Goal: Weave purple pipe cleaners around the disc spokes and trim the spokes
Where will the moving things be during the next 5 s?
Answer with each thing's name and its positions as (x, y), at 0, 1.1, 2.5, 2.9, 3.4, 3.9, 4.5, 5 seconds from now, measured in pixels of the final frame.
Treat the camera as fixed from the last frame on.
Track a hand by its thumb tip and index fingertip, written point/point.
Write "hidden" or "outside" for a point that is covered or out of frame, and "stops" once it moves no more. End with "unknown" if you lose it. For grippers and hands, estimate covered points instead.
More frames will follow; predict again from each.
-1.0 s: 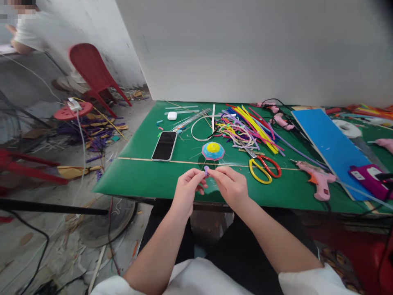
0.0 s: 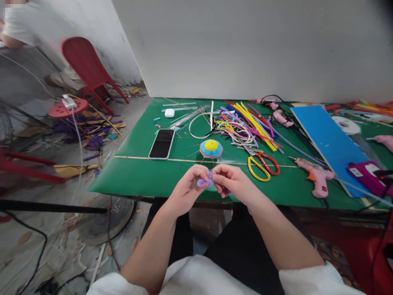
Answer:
purple pipe cleaner: (207, 182) (214, 194) (227, 215) (208, 248) (199, 231) (209, 219) hidden hidden
left hand: (206, 183)/(205, 181) (207, 175)/(210, 175) (222, 214)/(219, 218) (211, 265)/(203, 262) (188, 237)/(197, 231) (167, 222)/(182, 224) (244, 261)/(266, 233) unknown
right hand: (212, 175)/(214, 179) (210, 176)/(209, 177) (233, 216)/(229, 214) (212, 247)/(211, 242) (214, 227)/(209, 229) (239, 219)/(232, 222) (235, 218)/(231, 220) unknown

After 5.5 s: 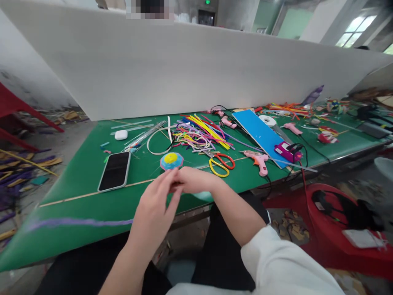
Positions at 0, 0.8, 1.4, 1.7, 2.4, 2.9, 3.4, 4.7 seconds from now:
purple pipe cleaner: hidden (114, 183) (106, 193) (95, 196) (103, 186) (105, 197) (97, 198) (103, 190)
left hand: (177, 194)/(176, 175) (163, 183)/(160, 187) (157, 180)/(158, 183) (159, 180)/(159, 184) (154, 175)/(158, 178) (154, 178)/(158, 180) (153, 177)/(158, 172) (154, 178)/(155, 178)

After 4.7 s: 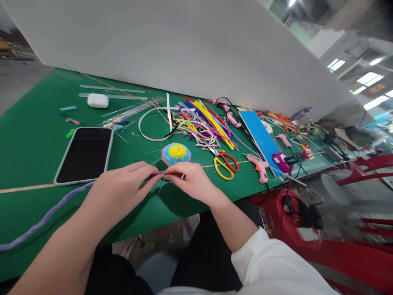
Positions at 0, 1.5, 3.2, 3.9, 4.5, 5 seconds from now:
purple pipe cleaner: (72, 193) (76, 192) hidden (88, 210) (95, 197) (81, 218)
left hand: (159, 178)/(157, 176) (155, 174)/(154, 173) (140, 210)/(158, 187) (173, 159)/(173, 155) (169, 158)/(168, 157) (173, 161)/(172, 161)
right hand: (166, 176)/(162, 176) (173, 167)/(168, 168) (167, 184)/(164, 187) (188, 153)/(186, 154) (189, 158)/(185, 153) (190, 158)/(186, 155)

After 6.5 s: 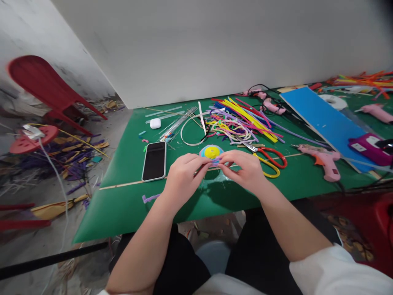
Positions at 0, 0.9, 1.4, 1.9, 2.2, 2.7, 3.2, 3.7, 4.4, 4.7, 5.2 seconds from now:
purple pipe cleaner: (155, 197) (156, 196) (186, 177) (115, 214) (146, 209) (216, 160) (218, 159) (216, 160) (217, 161) (171, 193) (215, 159)
yellow and blue woven disc with spokes: (212, 155) (211, 155) (191, 164) (192, 163) (199, 157) (207, 153) (209, 153) stops
left hand: (210, 166)/(212, 163) (211, 163)/(215, 154) unknown
right hand: (222, 167)/(219, 165) (221, 164)/(216, 164) (213, 169)/(209, 170) (214, 170)/(211, 171) (218, 165)/(215, 166) (220, 162)/(219, 161) (221, 160)/(217, 160) (219, 162)/(214, 156) (219, 163)/(215, 162) (221, 160)/(220, 164) (222, 161)/(221, 165)

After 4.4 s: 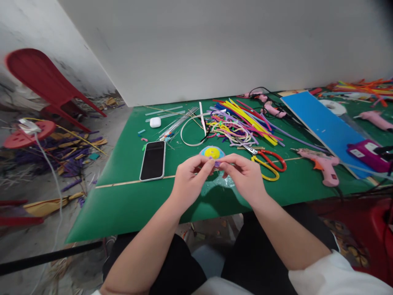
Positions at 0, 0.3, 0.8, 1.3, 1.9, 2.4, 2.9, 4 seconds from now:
purple pipe cleaner: (217, 163) (170, 194) (216, 160) (173, 187) (170, 201) (163, 206) (158, 210) (173, 178)
left hand: (214, 161)/(215, 169) (214, 165)/(216, 168) (217, 166)/(218, 170) (218, 172)/(217, 179) (215, 162)/(216, 172) (216, 166)/(217, 167) (215, 163)/(215, 163) (213, 169)/(213, 162)
right hand: (220, 165)/(215, 163) (221, 162)/(220, 166) (222, 162)/(221, 167) (221, 164)/(221, 172) (221, 165)/(218, 166) (223, 167)/(220, 167) (220, 168)/(216, 163) (219, 169)/(219, 170)

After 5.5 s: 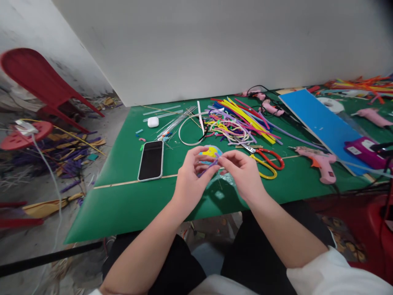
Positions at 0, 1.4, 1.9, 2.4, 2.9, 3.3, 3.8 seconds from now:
purple pipe cleaner: (208, 168) (224, 101) (234, 129) (238, 124) (233, 126) (229, 129) (259, 123)
left hand: (217, 166)/(210, 152) (212, 168)/(214, 163) (213, 169)/(215, 165) (215, 167)/(217, 162) (211, 168)/(213, 167) (209, 169)/(211, 170) (216, 169)/(215, 168)
right hand: (220, 159)/(219, 160) (217, 162)/(216, 166) (217, 162)/(215, 167) (220, 162)/(217, 166) (218, 164)/(214, 167) (213, 166)/(211, 166) (218, 162)/(218, 163)

